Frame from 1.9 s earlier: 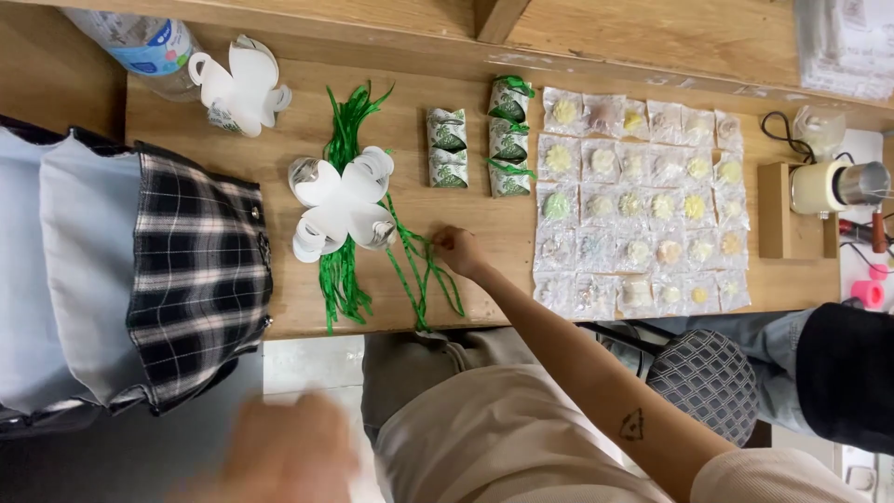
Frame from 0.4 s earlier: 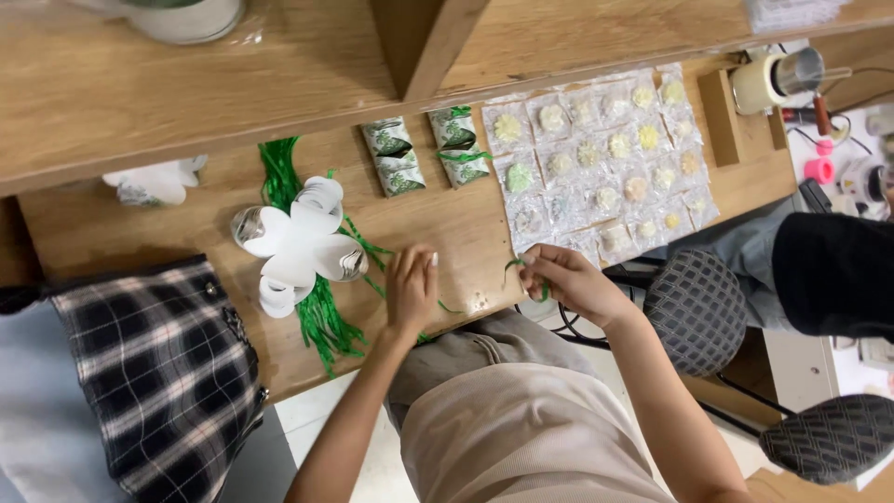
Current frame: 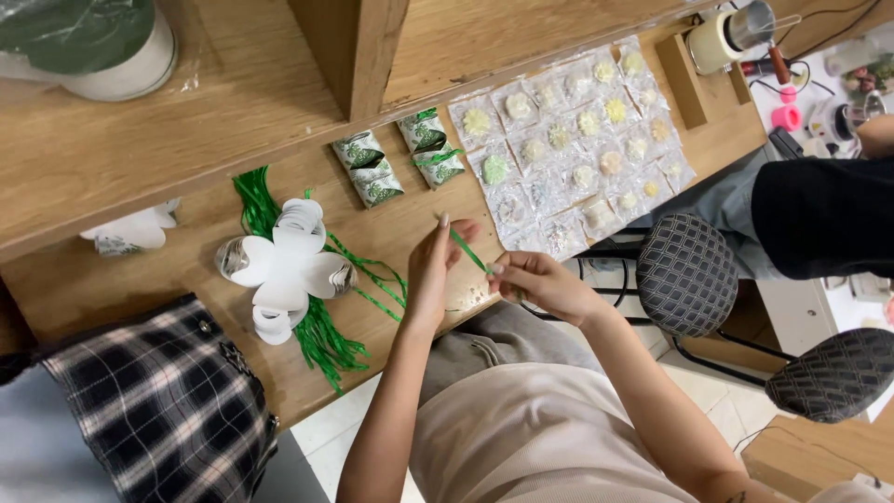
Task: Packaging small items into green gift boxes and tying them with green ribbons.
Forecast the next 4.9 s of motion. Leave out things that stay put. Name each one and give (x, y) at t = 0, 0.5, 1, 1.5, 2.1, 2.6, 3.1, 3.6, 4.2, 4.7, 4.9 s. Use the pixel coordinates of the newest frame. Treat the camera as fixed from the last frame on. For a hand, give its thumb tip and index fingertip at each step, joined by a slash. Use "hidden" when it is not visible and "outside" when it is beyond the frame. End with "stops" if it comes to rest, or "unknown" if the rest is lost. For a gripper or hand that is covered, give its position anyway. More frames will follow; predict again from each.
green ribbon strand: (469, 251) (406, 259) (406, 255) (511, 239) (488, 238) (506, 247) (678, 194) outside outside outside outside
left hand: (442, 222)/(473, 227) (347, 229)/(375, 232) (454, 251)/(454, 251) (304, 197)/(283, 171) (333, 186)/(321, 185) (470, 195)/(458, 186) outside outside outside outside outside
right hand: (501, 267)/(493, 280) (503, 307)/(510, 311) (454, 232)/(437, 238) (534, 200)/(518, 212) (503, 233)/(486, 229) (535, 258)/(518, 250) (674, 93)/(646, 72) outside outside outside outside

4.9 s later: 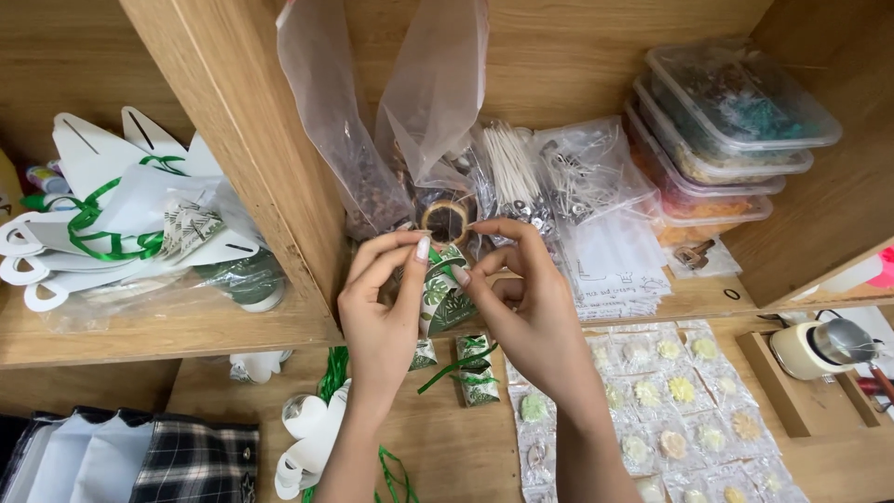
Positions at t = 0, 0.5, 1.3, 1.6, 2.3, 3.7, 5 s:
green leaf-print gift box: (444, 292) (448, 298) (470, 350) (476, 366) (518, 371) (516, 366) (461, 365)
green ribbon strand: (450, 310) (438, 271) (422, 301) (440, 293) (455, 284) (481, 274) (440, 260)
left hand: (422, 251)/(432, 244) (378, 269)/(390, 258) (343, 360)/(354, 347) (431, 343)/(392, 317) (433, 285)/(414, 265) (462, 332)/(458, 226) (461, 297)/(430, 227)
right hand: (463, 279)/(479, 230) (475, 293)/(477, 250) (472, 275)/(461, 249) (473, 277)/(466, 250) (480, 281)/(473, 249) (515, 288)/(500, 266) (461, 240)/(462, 230)

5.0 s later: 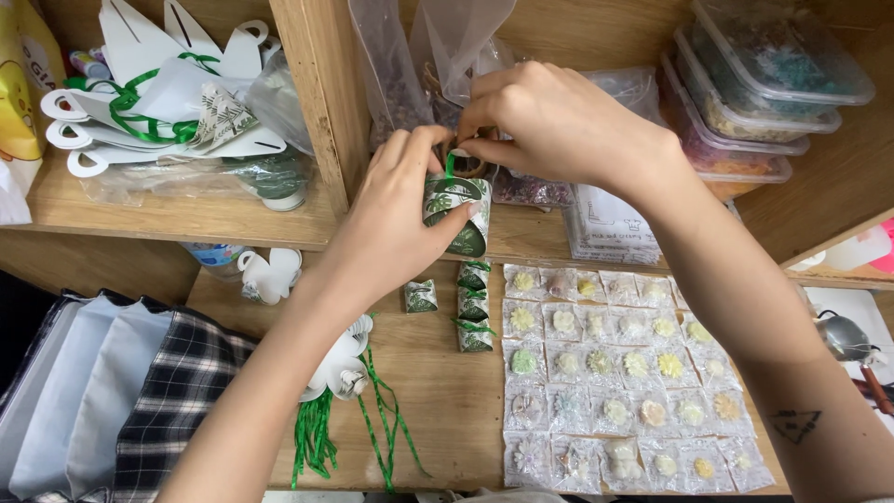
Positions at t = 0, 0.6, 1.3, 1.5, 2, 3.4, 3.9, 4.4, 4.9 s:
green leaf-print gift box: (457, 214) (465, 215) (468, 226) (467, 227) (467, 228) (469, 229) (470, 225) (471, 231) (461, 235)
green ribbon strand: (451, 168) (455, 180) (481, 166) (497, 174) (484, 187) (477, 189) (465, 247) (476, 228) (463, 240)
left hand: (467, 207)/(445, 132) (454, 196)/(443, 173) (459, 189)/(453, 182) (457, 190)/(448, 185) (456, 189)/(448, 181) (455, 188)/(450, 185) (458, 190)/(450, 184) stops
right hand: (474, 148)/(477, 140) (480, 169)/(481, 157) (493, 169)/(492, 119) (525, 169)/(534, 150) (562, 205)/(507, 198) (602, 202)/(516, 194) (556, 368)/(505, 337) (515, 253)/(506, 225) (475, 237)/(468, 220)

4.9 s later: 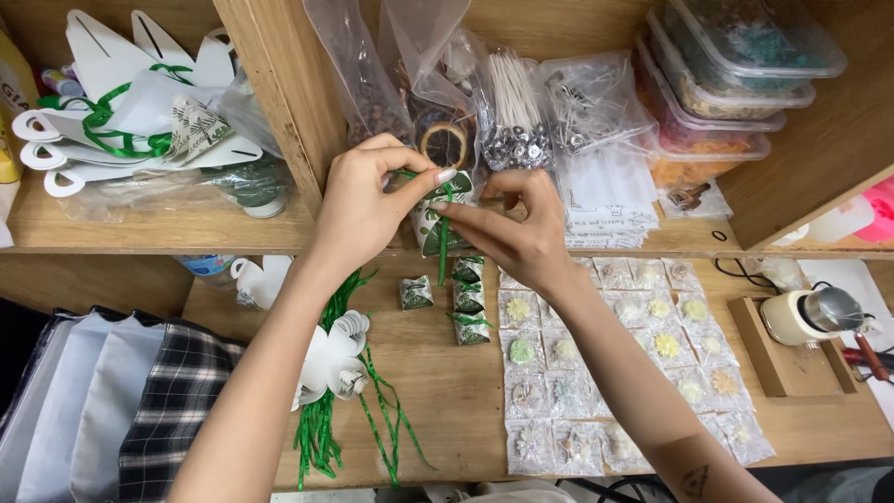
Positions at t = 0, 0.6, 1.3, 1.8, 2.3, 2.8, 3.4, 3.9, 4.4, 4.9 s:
green leaf-print gift box: (443, 217) (451, 218) (449, 221) (451, 220) (456, 220) (455, 219) (458, 216) (459, 222) (461, 228) (462, 229)
green ribbon strand: (444, 221) (471, 180) (445, 179) (442, 176) (445, 171) (438, 161) (490, 192) (469, 194) (471, 194) (456, 220)
left hand: (438, 177)/(432, 171) (443, 177)/(434, 173) (437, 197)/(438, 170) (435, 192)/(406, 161) (441, 196)/(441, 176) (448, 184)/(439, 176) (445, 179)/(439, 176) (449, 179)/(440, 174) (451, 183)/(445, 176) (455, 183)/(447, 180)
right hand: (457, 218)/(447, 201) (468, 169)/(463, 156) (444, 152)/(436, 138) (437, 149)/(434, 131) (436, 154)/(437, 137) (441, 146)/(442, 113) (641, 193)/(603, 168) (609, 184)/(520, 173) (606, 186)/(519, 170) (608, 242)/(515, 216)

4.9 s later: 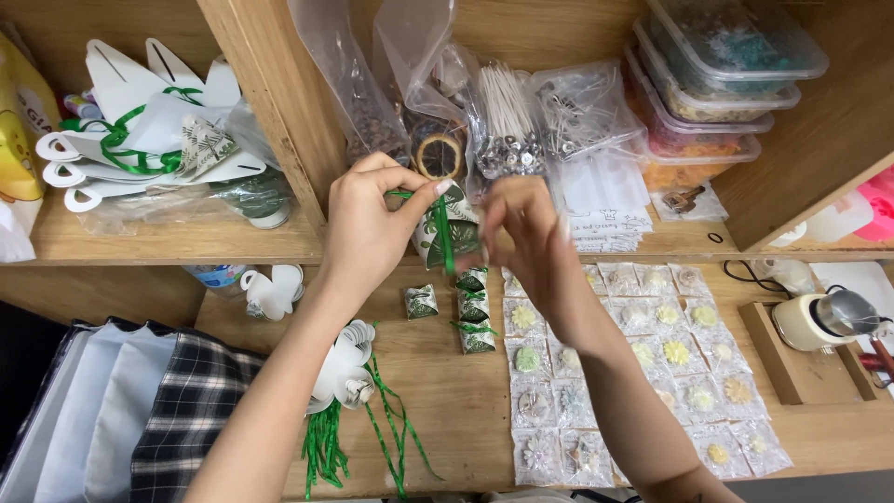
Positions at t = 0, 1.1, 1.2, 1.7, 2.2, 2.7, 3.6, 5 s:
green ribbon strand: (441, 221) (436, 213) (436, 227) (465, 181) (447, 192) (442, 197) (444, 197) (434, 219)
left hand: (438, 187)/(431, 185) (431, 191)/(424, 191) (432, 193)/(424, 192) (435, 182)/(432, 192) (434, 211)/(431, 194) (434, 209)/(422, 185) (434, 199)/(432, 193) (432, 196)/(429, 196)
right hand: (563, 229)/(489, 213) (449, 240)/(436, 223) (448, 243)/(436, 229) (468, 174)/(463, 164) (449, 174)/(444, 156) (443, 193)/(441, 173) (444, 182)/(443, 163) (559, 189)/(491, 192)

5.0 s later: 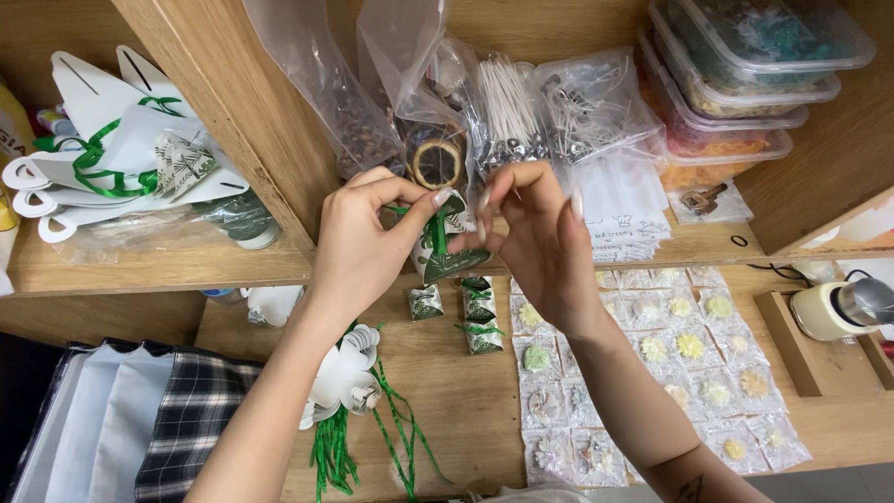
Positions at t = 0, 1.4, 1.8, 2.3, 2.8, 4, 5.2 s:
green ribbon strand: (437, 226) (455, 205) (451, 200) (463, 191) (449, 189) (442, 193) (462, 183)
right hand: (577, 199)/(498, 200) (463, 209)/(471, 201) (472, 201)/(470, 179) (477, 197)/(478, 181) (459, 181)/(456, 164) (447, 196)/(447, 181) (566, 177)/(503, 195)

